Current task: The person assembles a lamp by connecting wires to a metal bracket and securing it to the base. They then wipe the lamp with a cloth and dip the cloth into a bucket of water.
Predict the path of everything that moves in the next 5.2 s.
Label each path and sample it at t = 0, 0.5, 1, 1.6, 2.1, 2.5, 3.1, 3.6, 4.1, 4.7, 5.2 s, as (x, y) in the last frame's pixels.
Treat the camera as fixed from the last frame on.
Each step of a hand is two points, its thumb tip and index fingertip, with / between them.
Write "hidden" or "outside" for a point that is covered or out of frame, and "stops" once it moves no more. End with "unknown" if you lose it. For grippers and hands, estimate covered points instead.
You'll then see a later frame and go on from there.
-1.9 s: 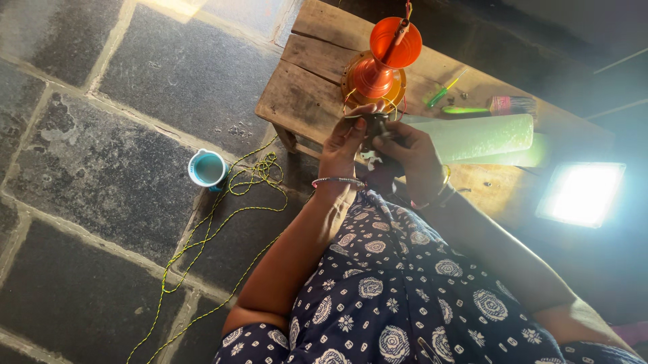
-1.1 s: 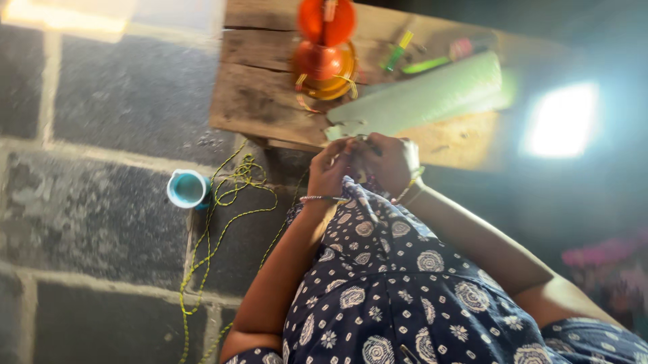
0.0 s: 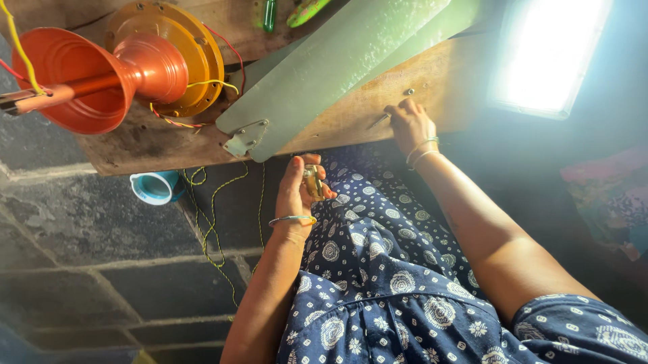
metal shackle bracket: (314, 182) (322, 173) (274, 192) (103, 269) (85, 310) (85, 306) (70, 308) (70, 318) (37, 320) (64, 327) (52, 344)
dark crumpled cloth: (369, 179) (365, 158) (270, 276) outside hidden hidden hidden hidden hidden outside outside
metal bolt: (380, 119) (364, 120) (271, 175) (61, 264) (56, 281) (51, 296) (44, 319) (33, 334) (17, 357) (24, 329) (1, 359)
left hand: (293, 161)/(315, 161) (345, 157)/(342, 151) (298, 174)/(297, 159) (98, 254)/(110, 240) (83, 303)/(102, 294) (79, 299)/(109, 287) (66, 304)/(81, 275) (72, 311)/(61, 281) (20, 311)/(45, 284) (79, 325)/(52, 290) (58, 328)/(36, 319)
right hand: (395, 122)/(390, 115) (372, 132)/(366, 128) (294, 175)/(289, 164) (141, 295)/(93, 258) outside (40, 317)/(41, 297) (77, 293)/(100, 279) (70, 313)/(89, 302) (61, 355)/(64, 335) (69, 303)/(91, 282) (48, 325)/(49, 307)

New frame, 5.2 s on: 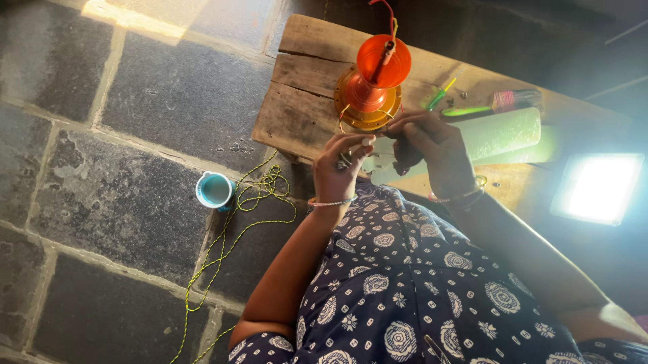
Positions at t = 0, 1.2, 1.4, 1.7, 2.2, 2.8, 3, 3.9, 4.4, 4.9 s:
metal shackle bracket: (344, 161) (420, 187) (427, 182) (438, 186) (442, 184) (447, 187) (450, 186) (393, 174) (386, 155) (378, 152)
dark crumpled cloth: (406, 155) hidden hidden hidden (470, 192) (488, 173) (490, 172) (492, 154) stops
metal bolt: (381, 132) hidden hidden hidden hidden hidden hidden (442, 172) hidden hidden
small metal nut: (496, 184) hidden hidden hidden (471, 174) (479, 170) hidden hidden hidden hidden
left hand: (371, 149)/(369, 137) (438, 186)/(435, 188) (444, 183)/(443, 187) (453, 188)/(451, 190) (460, 187)/(455, 190) (462, 191)/(459, 192) (468, 190)/(464, 190) (411, 158)/(412, 168) (387, 139)/(399, 133) (395, 153)/(392, 142)
right hand: (407, 133)/(394, 131) (493, 189)/(495, 187) (487, 187)/(489, 186) (470, 188)/(466, 189) (464, 182)/(462, 184) (473, 185)/(472, 178) (477, 185)/(474, 181) (452, 166)/(448, 163) (399, 169)/(391, 164) (400, 162)/(395, 157)

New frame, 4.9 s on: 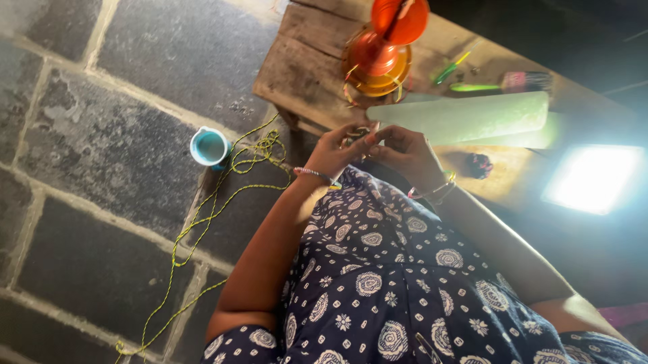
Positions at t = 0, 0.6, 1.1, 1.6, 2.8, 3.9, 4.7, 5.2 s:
metal shackle bracket: (356, 138) (372, 129) (344, 77) outside outside outside (390, 15) outside
metal bolt: hidden hidden (425, 123) (434, 60) (389, 38) (391, 37) (395, 38) (392, 24)
left hand: (372, 140)/(373, 127) (365, 113)/(373, 115) (357, 85)/(354, 70) (359, 15)/outside outside (383, 0)/outside (387, 23)/outside (381, 7)/outside
right hand: (375, 151)/(371, 145) (409, 140)/(403, 135) (443, 125)/(434, 121) (434, 78)/(429, 66) (390, 52)/(387, 49) (390, 52)/(389, 47) (393, 46)/(392, 37) (393, 28)/(393, 20)

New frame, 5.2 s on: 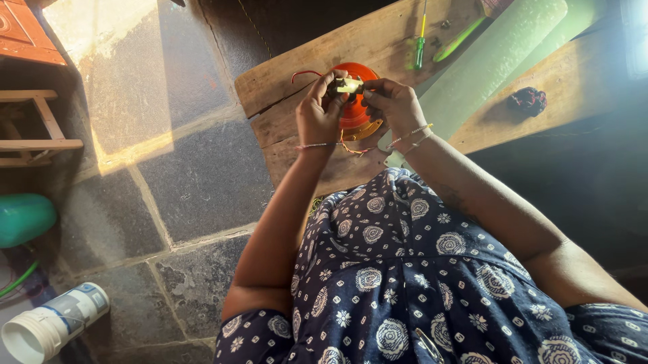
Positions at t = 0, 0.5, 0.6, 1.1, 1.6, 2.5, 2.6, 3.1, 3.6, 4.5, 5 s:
metal shackle bracket: (346, 86) (325, 85) (324, 88) (324, 90) (327, 92) (344, 95) (346, 91) (349, 93) (348, 95) (348, 93) (354, 86)
metal bolt: (364, 91) (355, 102) (351, 103) (342, 102) (341, 100) (356, 100) (357, 97) (356, 98) (355, 106) stops
small metal nut: hidden (385, 110) (381, 111) (370, 108) (365, 107) hidden hidden hidden hidden hidden hidden
left hand: (346, 93)/(341, 72) (325, 92)/(329, 71) (321, 96)/(328, 73) (324, 97)/(329, 74) (327, 106)/(333, 80) (338, 99)/(335, 84) (341, 97)/(338, 82) (336, 103)/(341, 86) (335, 102)/(333, 86) (351, 113)/(339, 86) (354, 106)/(346, 80)
right hand: (367, 94)/(363, 88) (363, 111)/(362, 105) (358, 111)/(358, 105) (347, 106)/(349, 101) (342, 107)/(345, 101) (360, 104)/(359, 99) (360, 104)/(360, 98) (359, 101)/(361, 98) (359, 113)/(357, 100) (359, 109)/(355, 106) (370, 100)/(368, 84)

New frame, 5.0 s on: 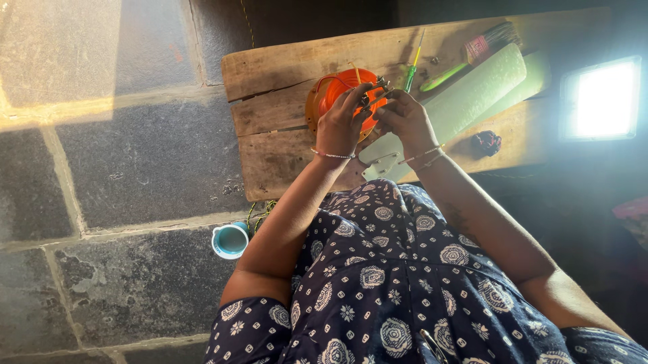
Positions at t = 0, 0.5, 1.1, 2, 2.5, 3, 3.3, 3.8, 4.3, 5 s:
metal shackle bracket: (373, 93) (364, 95) (334, 88) (349, 107) (360, 109) (362, 114) (362, 114) (358, 114) (362, 120) (362, 110)
left hand: (367, 111)/(368, 85) (365, 110)/(360, 84) (334, 102)/(337, 76) (345, 116)/(358, 100) (357, 117)/(363, 95) (355, 124)/(361, 105) (353, 125)/(359, 108) (351, 125)/(357, 108) (355, 130)/(362, 113) (353, 119)/(354, 108)
right hand: (381, 110)/(381, 95) (374, 114)/(373, 98) (391, 99)/(384, 103) (378, 98)/(374, 89) (377, 99)/(373, 92) (374, 104)/(374, 101) (377, 91)/(375, 101) (376, 90)/(374, 109) (372, 93)/(371, 103) (371, 101)/(367, 100)

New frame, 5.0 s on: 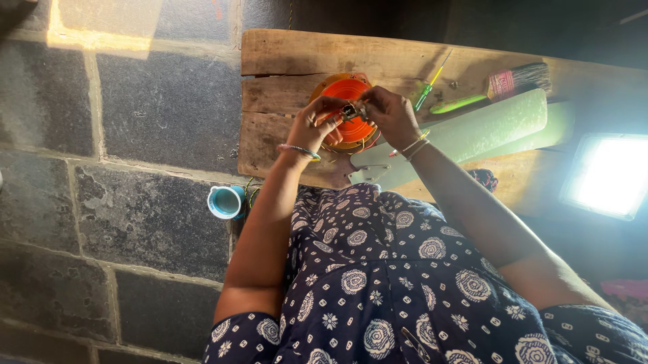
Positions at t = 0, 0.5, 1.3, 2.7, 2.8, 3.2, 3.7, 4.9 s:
metal bolt: (361, 109) (353, 106) (352, 106) (350, 100) (347, 97) (356, 105) (367, 114) hidden
left hand: (339, 119)/(343, 107) (344, 124)/(337, 109) (339, 121)/(336, 108) (338, 116)/(333, 105) (337, 115)/(334, 105) (333, 113)/(330, 102) (348, 117)/(338, 102) (347, 116)/(339, 99)
right hand: (360, 104)/(357, 102) (355, 109)/(354, 100) (355, 110)/(355, 101) (354, 109)/(354, 98) (355, 103)/(355, 98) (360, 121)/(358, 103) (359, 123)/(355, 116) (356, 99)/(360, 97)

